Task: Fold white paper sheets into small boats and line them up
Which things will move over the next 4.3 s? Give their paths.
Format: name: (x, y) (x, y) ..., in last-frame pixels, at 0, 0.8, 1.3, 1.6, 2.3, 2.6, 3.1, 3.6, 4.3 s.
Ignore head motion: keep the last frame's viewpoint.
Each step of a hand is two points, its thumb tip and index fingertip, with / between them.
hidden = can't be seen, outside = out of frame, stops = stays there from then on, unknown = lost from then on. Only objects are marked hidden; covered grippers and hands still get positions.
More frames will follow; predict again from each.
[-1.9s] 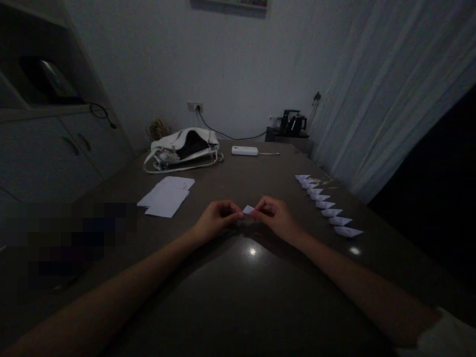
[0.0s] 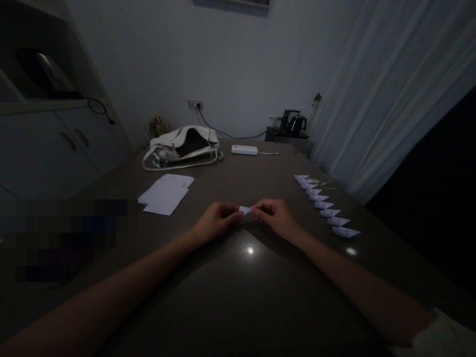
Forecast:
left hand: (244, 214)/(246, 218) (246, 215)/(246, 218) (247, 217)/(242, 224) (248, 218)/(245, 225) (244, 209)/(240, 220) (247, 218)/(242, 226) (248, 221)/(242, 227) (245, 213)/(241, 220) (244, 211)/(238, 221)
right hand: (252, 211)/(251, 213) (251, 211)/(253, 215) (248, 214)/(250, 219) (246, 217)/(252, 227) (250, 209)/(252, 218) (248, 217)/(252, 225) (247, 220)/(254, 227) (250, 208)/(253, 219) (257, 200)/(255, 214)

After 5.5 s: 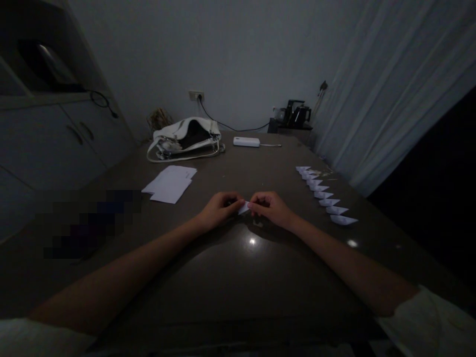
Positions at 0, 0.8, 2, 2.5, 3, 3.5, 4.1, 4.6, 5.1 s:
left hand: (245, 202)/(245, 206) (248, 210)/(251, 205) (248, 205)/(249, 204) (248, 211)/(249, 203) (249, 216)/(255, 201) (251, 213)/(252, 205) (248, 205)/(247, 202) (248, 204)/(247, 198) (247, 201)/(244, 204)

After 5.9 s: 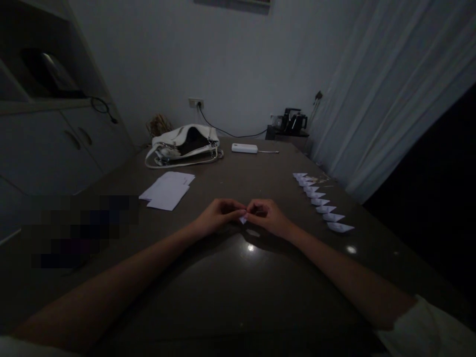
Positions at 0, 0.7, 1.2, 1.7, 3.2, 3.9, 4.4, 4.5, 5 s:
folded white paper boat: (244, 218) (242, 208) (242, 209) (244, 211) (245, 214) stops
left hand: (246, 214)/(247, 213) (242, 204)/(241, 203) (240, 206)/(240, 208) (243, 208)/(242, 210) (245, 212)/(240, 221) (248, 212)/(244, 223) (245, 207)/(241, 222) (244, 208)/(241, 221) (243, 211)/(242, 214)

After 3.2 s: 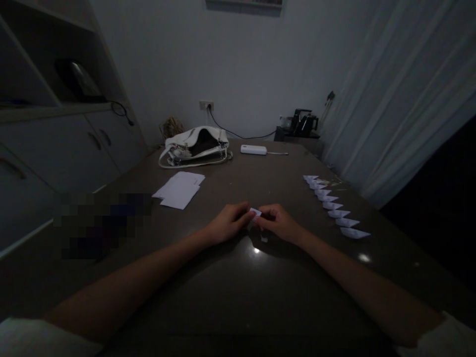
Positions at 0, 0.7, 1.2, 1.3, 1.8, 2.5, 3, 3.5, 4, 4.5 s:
left hand: (255, 213)/(249, 222) (258, 213)/(253, 224) (254, 209)/(250, 223) (254, 209)/(250, 223) (253, 213)/(251, 216) (253, 216)/(251, 219) (252, 216)/(251, 219) (252, 214)/(250, 216) (246, 204)/(243, 207) (249, 220)/(255, 212)
right hand: (253, 220)/(257, 227) (255, 213)/(261, 225) (251, 218)/(257, 227) (252, 219)/(258, 226) (253, 213)/(255, 214) (252, 215)/(254, 216) (252, 214)/(254, 216) (253, 213)/(255, 214) (258, 207)/(259, 208) (259, 209)/(259, 210)

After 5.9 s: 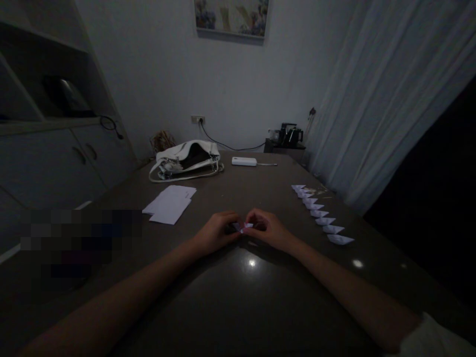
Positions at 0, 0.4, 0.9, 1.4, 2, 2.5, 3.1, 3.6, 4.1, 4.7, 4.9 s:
left hand: (244, 234)/(244, 231) (246, 235)/(244, 231) (246, 229)/(245, 225) (245, 225)/(243, 228) (244, 222)/(240, 230) (243, 219)/(237, 229) (244, 220)/(237, 231) (244, 221)/(237, 230) (246, 226)/(240, 234) (248, 235)/(243, 241) (249, 238)/(245, 241)
right hand: (244, 232)/(247, 226) (244, 229)/(247, 224) (245, 229)/(247, 225) (245, 225)/(248, 222) (245, 223)/(247, 230) (246, 221)/(249, 228) (247, 219)/(249, 227) (245, 221)/(249, 229) (244, 227)/(248, 233) (244, 231)/(247, 239) (244, 232)/(249, 240)

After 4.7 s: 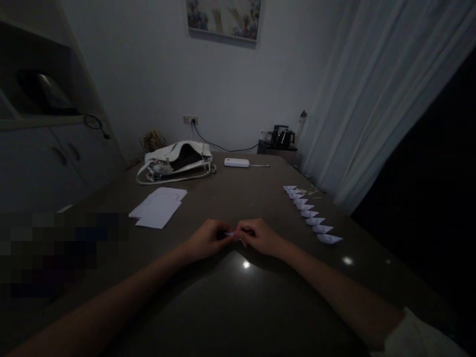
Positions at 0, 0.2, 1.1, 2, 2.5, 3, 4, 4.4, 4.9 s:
folded white paper boat: (234, 234) (233, 235) (239, 226) (239, 220) (237, 222) (241, 234) (238, 230) (239, 229) (240, 224)
left hand: (239, 237)/(233, 243) (240, 240)/(236, 243) (236, 231)/(229, 243) (232, 226)/(227, 237) (234, 228)/(227, 237) (239, 235)/(233, 247) (237, 230)/(229, 243) (237, 229)/(228, 243) (234, 221)/(231, 238)
right hand: (235, 233)/(238, 240) (235, 234)/(240, 242) (234, 227)/(241, 232) (238, 222)/(242, 228) (239, 220)/(242, 231) (236, 227)/(247, 243) (242, 216)/(250, 238) (244, 214)/(251, 238) (247, 209)/(253, 233)

